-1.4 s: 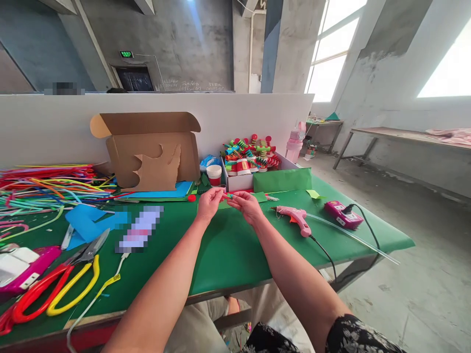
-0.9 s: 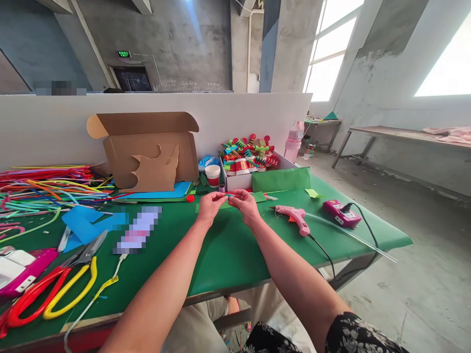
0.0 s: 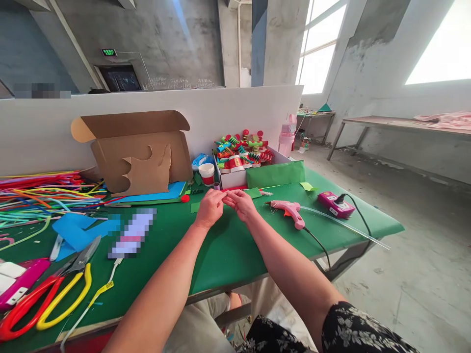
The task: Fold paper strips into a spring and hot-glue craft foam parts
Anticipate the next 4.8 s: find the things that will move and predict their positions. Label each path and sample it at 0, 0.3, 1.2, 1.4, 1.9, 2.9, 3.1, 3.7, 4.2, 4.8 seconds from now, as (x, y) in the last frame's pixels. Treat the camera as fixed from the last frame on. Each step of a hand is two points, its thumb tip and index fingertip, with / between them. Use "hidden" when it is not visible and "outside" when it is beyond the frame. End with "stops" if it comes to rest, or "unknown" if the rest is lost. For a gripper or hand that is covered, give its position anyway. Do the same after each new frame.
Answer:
left hand: (220, 199)/(230, 195) (212, 186)/(219, 190) (219, 187)/(221, 196) (220, 187)/(221, 201) (220, 190)/(222, 191) (221, 192)/(219, 194) (222, 192)/(219, 194) (224, 196)/(218, 196) stops
right hand: (225, 189)/(231, 193) (222, 192)/(227, 190) (216, 198)/(216, 193) (217, 198)/(220, 197) (221, 196)/(224, 193) (222, 196)/(228, 194) (221, 196)/(228, 195) (221, 198)/(227, 198) (223, 198)/(230, 199) (296, 219)/(303, 220)

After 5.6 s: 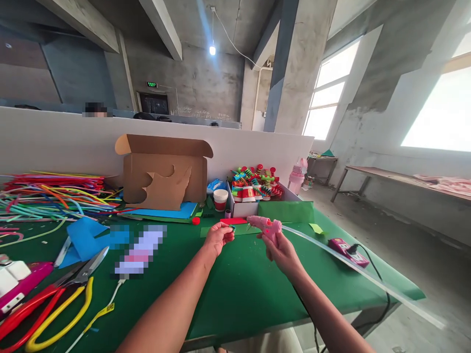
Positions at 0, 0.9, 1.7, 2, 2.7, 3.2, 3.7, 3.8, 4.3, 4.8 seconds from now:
pink hot glue gun: (268, 227) (253, 231) (251, 230) (251, 230) (253, 230) (254, 230) (272, 234) (282, 236) (285, 238) (295, 251)
right hand: (260, 236)/(260, 235) (250, 243)/(247, 234) (248, 241)/(247, 234) (247, 241)/(245, 230) (248, 240)/(247, 231) (250, 241)/(249, 232) (264, 239)/(266, 244) (276, 242)/(279, 251) (269, 230)/(268, 235) (243, 234)/(236, 229)

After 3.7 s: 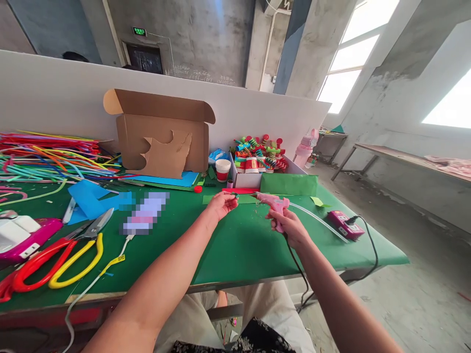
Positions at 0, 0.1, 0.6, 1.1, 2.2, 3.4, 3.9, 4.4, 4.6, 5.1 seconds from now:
small dark green folded paper spring: (235, 196) (235, 195) (236, 196) (238, 200) (239, 202) (243, 204) stops
pink hot glue gun: (275, 204) (285, 206) (288, 208) (297, 220) stops
left hand: (235, 196)/(230, 194) (235, 196)/(230, 193) (239, 198)/(232, 195) (237, 200)/(232, 197) (243, 202)/(235, 199) (244, 202)/(240, 202) (241, 202)/(241, 203) (244, 202)/(243, 202) (247, 203)/(242, 202) (246, 203)/(240, 200)
right hand: (268, 208)/(269, 213) (279, 212)/(281, 220) (273, 200)/(271, 204) (245, 203)/(239, 199) (243, 200)/(241, 201) (243, 197)/(245, 200) stops

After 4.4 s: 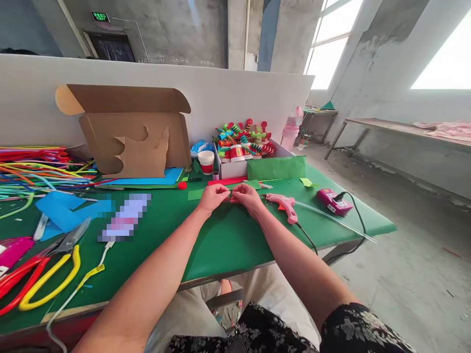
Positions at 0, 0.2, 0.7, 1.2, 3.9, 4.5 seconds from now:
pink hot glue gun: (285, 204) (285, 204) (285, 204) (285, 204) hidden (248, 190)
left hand: (231, 192)/(229, 193) (233, 193)/(228, 192) (232, 193)/(226, 191) (227, 189)/(222, 186) (232, 187)/(225, 188) (231, 188)/(226, 188)
right hand: (227, 192)/(234, 190) (227, 193)/(234, 190) (227, 190)/(233, 190) (291, 207)/(301, 216) unknown

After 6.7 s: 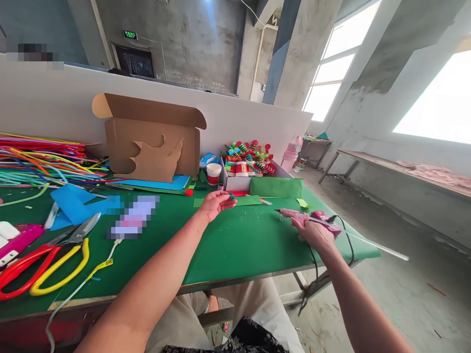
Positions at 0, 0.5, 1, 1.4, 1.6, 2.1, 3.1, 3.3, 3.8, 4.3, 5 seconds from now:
left hand: (231, 195)/(228, 193) (227, 193)/(224, 193) (232, 195)/(229, 195) (229, 195)/(232, 194) (230, 196)/(234, 197) (228, 200)/(239, 197) (228, 199)/(240, 195) (227, 202)/(241, 196) (222, 194)/(231, 188) (228, 200)/(241, 197) (228, 200)/(241, 199)
right hand: (292, 218)/(300, 232) (226, 201)/(227, 195) (231, 200)/(230, 197) (232, 199)/(232, 198) (233, 199)/(233, 198) (235, 197)/(234, 196) stops

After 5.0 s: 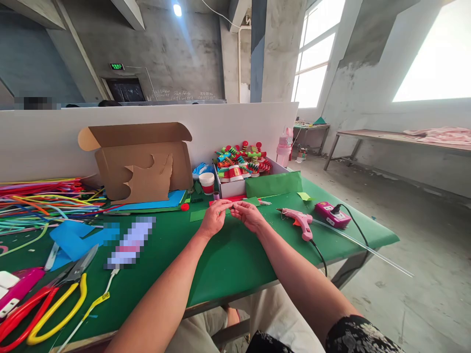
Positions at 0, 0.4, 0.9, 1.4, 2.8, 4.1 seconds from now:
left hand: (224, 208)/(236, 205) (224, 209)/(236, 205) (225, 209)/(235, 204) (220, 201)/(221, 200) (216, 199)/(215, 198) (198, 214)/(206, 206)

